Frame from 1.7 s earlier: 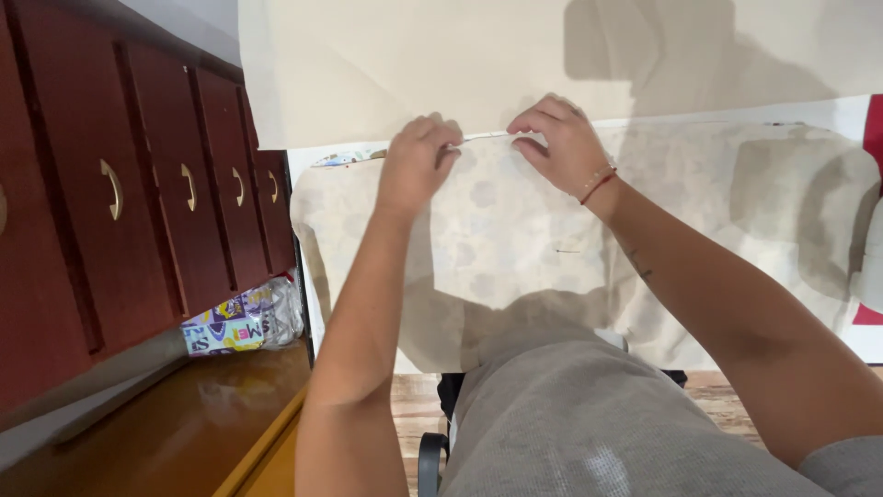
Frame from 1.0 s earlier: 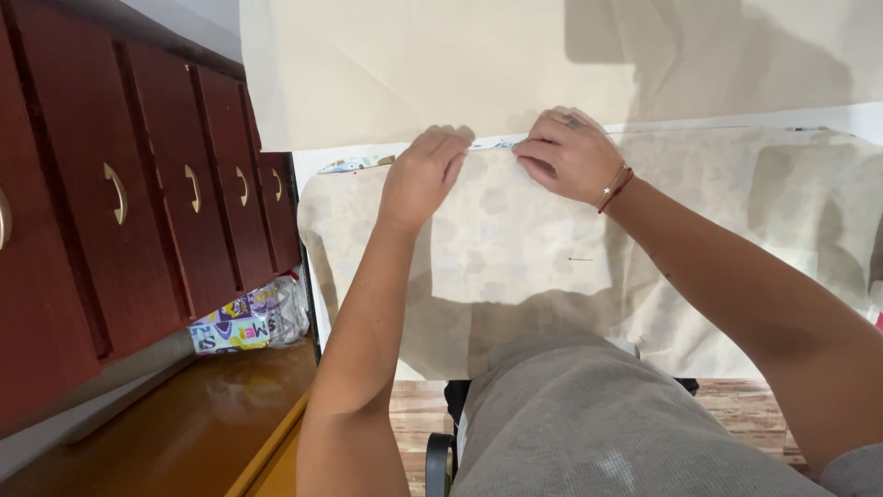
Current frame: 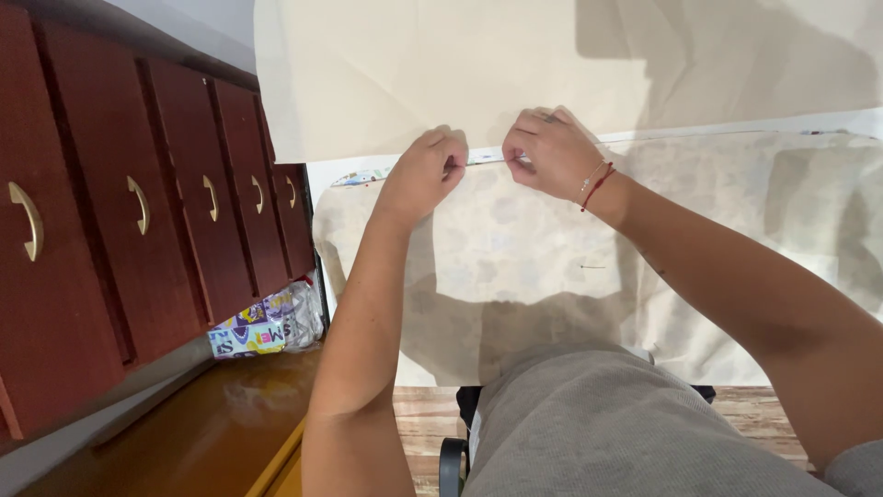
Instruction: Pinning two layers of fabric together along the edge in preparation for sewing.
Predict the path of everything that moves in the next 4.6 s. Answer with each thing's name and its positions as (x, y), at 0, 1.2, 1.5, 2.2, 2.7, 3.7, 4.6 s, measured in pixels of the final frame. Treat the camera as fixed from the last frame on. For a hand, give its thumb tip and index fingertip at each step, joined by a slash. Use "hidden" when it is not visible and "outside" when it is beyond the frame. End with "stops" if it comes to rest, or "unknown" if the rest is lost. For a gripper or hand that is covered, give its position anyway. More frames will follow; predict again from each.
left hand: (462, 170)/(458, 166) (454, 173)/(459, 175) (447, 171)/(453, 178) (446, 171)/(446, 173) (443, 184)/(453, 175) (498, 210)/(469, 166) (505, 212)/(473, 167)
right hand: (511, 162)/(516, 158) (515, 170)/(519, 171) (506, 178)/(516, 175) (502, 167)/(503, 168) (508, 168)/(506, 168) (528, 179)/(516, 168) (520, 173)/(507, 160)

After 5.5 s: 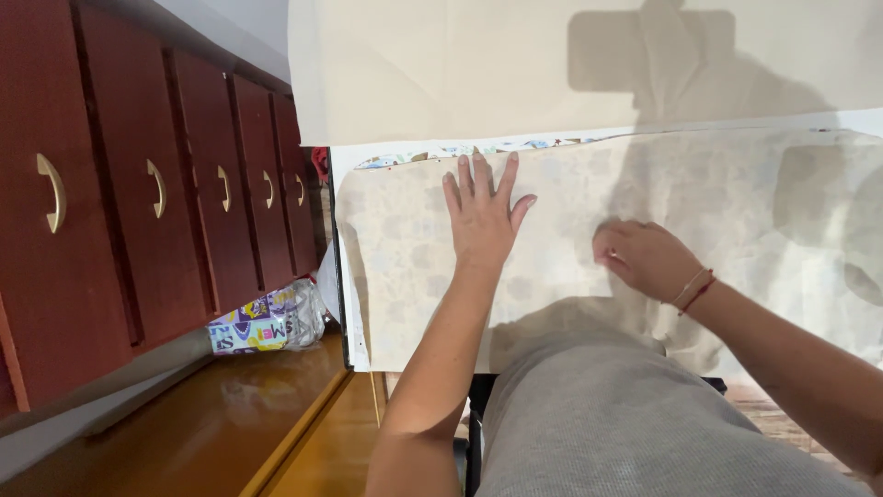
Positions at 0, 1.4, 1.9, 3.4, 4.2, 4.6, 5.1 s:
sewing pin: (604, 254) (506, 152) (506, 153) (508, 156) (487, 158) stops
left hand: (536, 197)/(514, 155) (487, 150)/(482, 152) (490, 155)/(486, 157) (493, 166)/(500, 160) (462, 160)/(469, 149) (452, 162)/(455, 161) (460, 171)/(463, 162)
right hand: (598, 260)/(602, 253) (519, 152)/(515, 147) (521, 154)/(517, 154) (522, 157)/(522, 152) (519, 165)/(514, 157) (513, 159)/(509, 158) (518, 174)/(505, 161)

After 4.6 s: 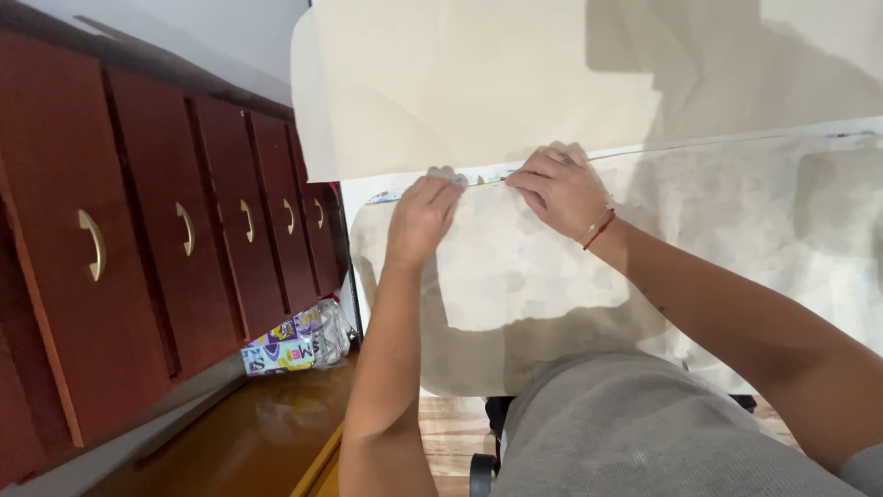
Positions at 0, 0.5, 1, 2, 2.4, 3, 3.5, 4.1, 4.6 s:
cream fabric layered over patterned fabric: (621, 262) (619, 265) (627, 266) (642, 261) stops
left hand: (458, 192)/(462, 191) (466, 200)/(469, 191) (486, 213)/(475, 191) (562, 168)/(562, 170) (573, 169)/(571, 168) (566, 181)/(572, 175) (560, 217)/(565, 186) (564, 221)/(547, 181) (588, 221)/(556, 176)
right hand: (519, 185)/(514, 185) (525, 200)/(510, 188) (560, 182)/(548, 170) (599, 168)/(605, 160) (596, 169)/(604, 163) (611, 175)/(608, 175) (615, 184)/(611, 182) stops

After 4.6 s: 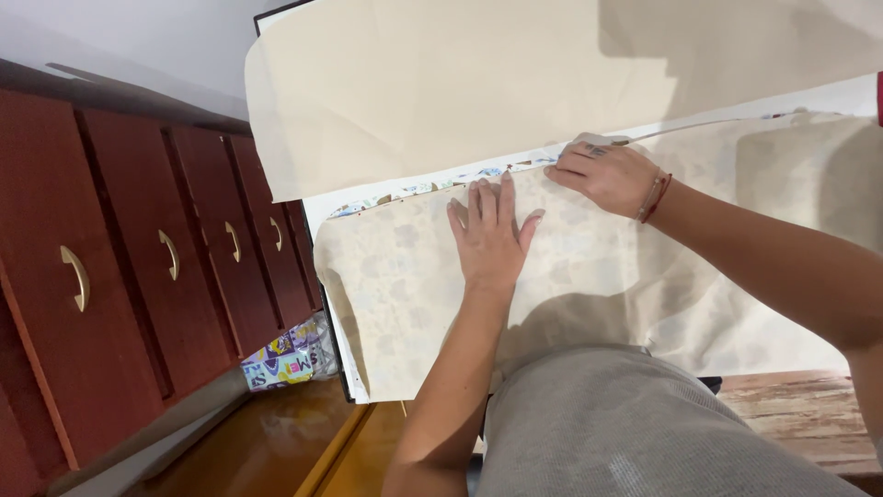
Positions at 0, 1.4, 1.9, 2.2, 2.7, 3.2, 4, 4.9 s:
cream fabric layered over patterned fabric: (600, 255) (583, 255) (596, 257) (580, 259) (576, 266) (571, 263) (578, 262) (582, 261)
sewing pin: hidden hidden hidden hidden (533, 176) (519, 174) (516, 175) (509, 177)
left hand: (540, 216)/(506, 176) (552, 210)/(528, 158) (561, 210)/(532, 162) (556, 211)/(526, 166) (556, 219)/(525, 176) (493, 183)/(485, 185) (498, 175)/(495, 173) (504, 179)/(507, 178)
right hand: (565, 178)/(561, 174) outside unknown

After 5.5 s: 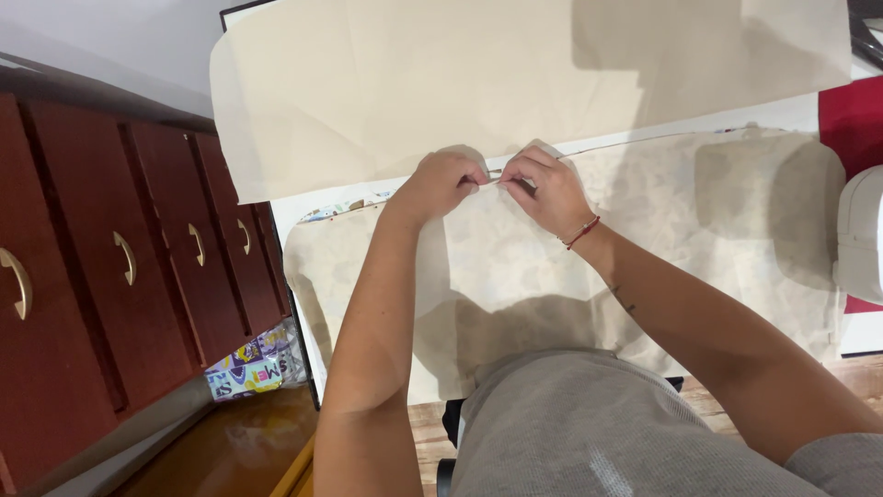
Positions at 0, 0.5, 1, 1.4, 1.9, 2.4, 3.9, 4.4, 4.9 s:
cream fabric layered over patterned fabric: (566, 262) (565, 263) (567, 262) (570, 265) (570, 264) (576, 259) (591, 257) stops
left hand: (481, 188)/(485, 187) (481, 190)/(486, 190) (478, 187)/(487, 186) (476, 188)/(489, 188) (503, 178)/(508, 172) (543, 164)/(543, 165) (545, 167)/(543, 167) (526, 172)/(526, 173) (532, 183)/(534, 174)
right hand: (506, 181)/(506, 179) (500, 188)/(501, 183) (506, 197)/(491, 175) (498, 190)/(499, 185) (558, 169)/(561, 163) (577, 162)/(581, 157) (561, 167)/(569, 160) (569, 171)/(567, 170) (575, 176)/(571, 174)

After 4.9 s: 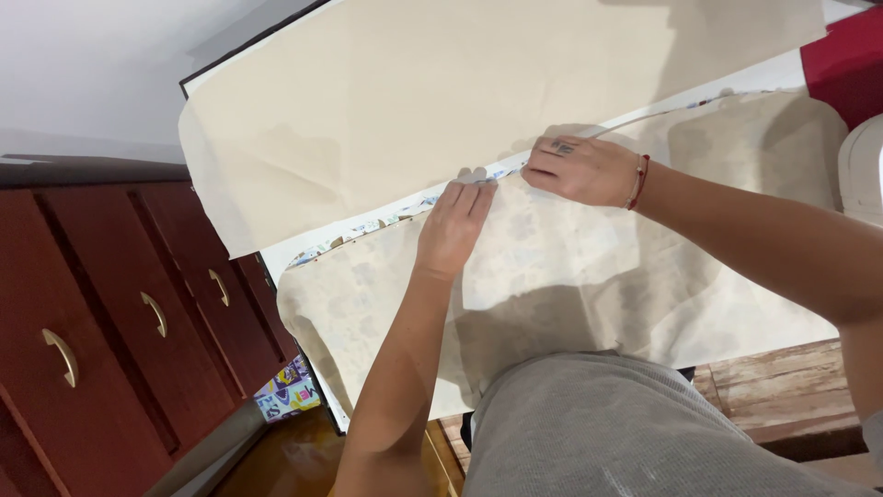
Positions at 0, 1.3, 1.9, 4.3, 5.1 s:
cream fabric layered over patterned fabric: (568, 257) (568, 255) (558, 253) (542, 267) (518, 269)
left hand: (489, 195)/(490, 185) (511, 215)/(494, 178) (536, 216)/(502, 176) (555, 208)/(522, 161) (538, 216)/(506, 174)
right hand: (536, 178)/(533, 175) (531, 157)/(539, 159) (535, 171)/(539, 171) outside (524, 160)/(527, 158)

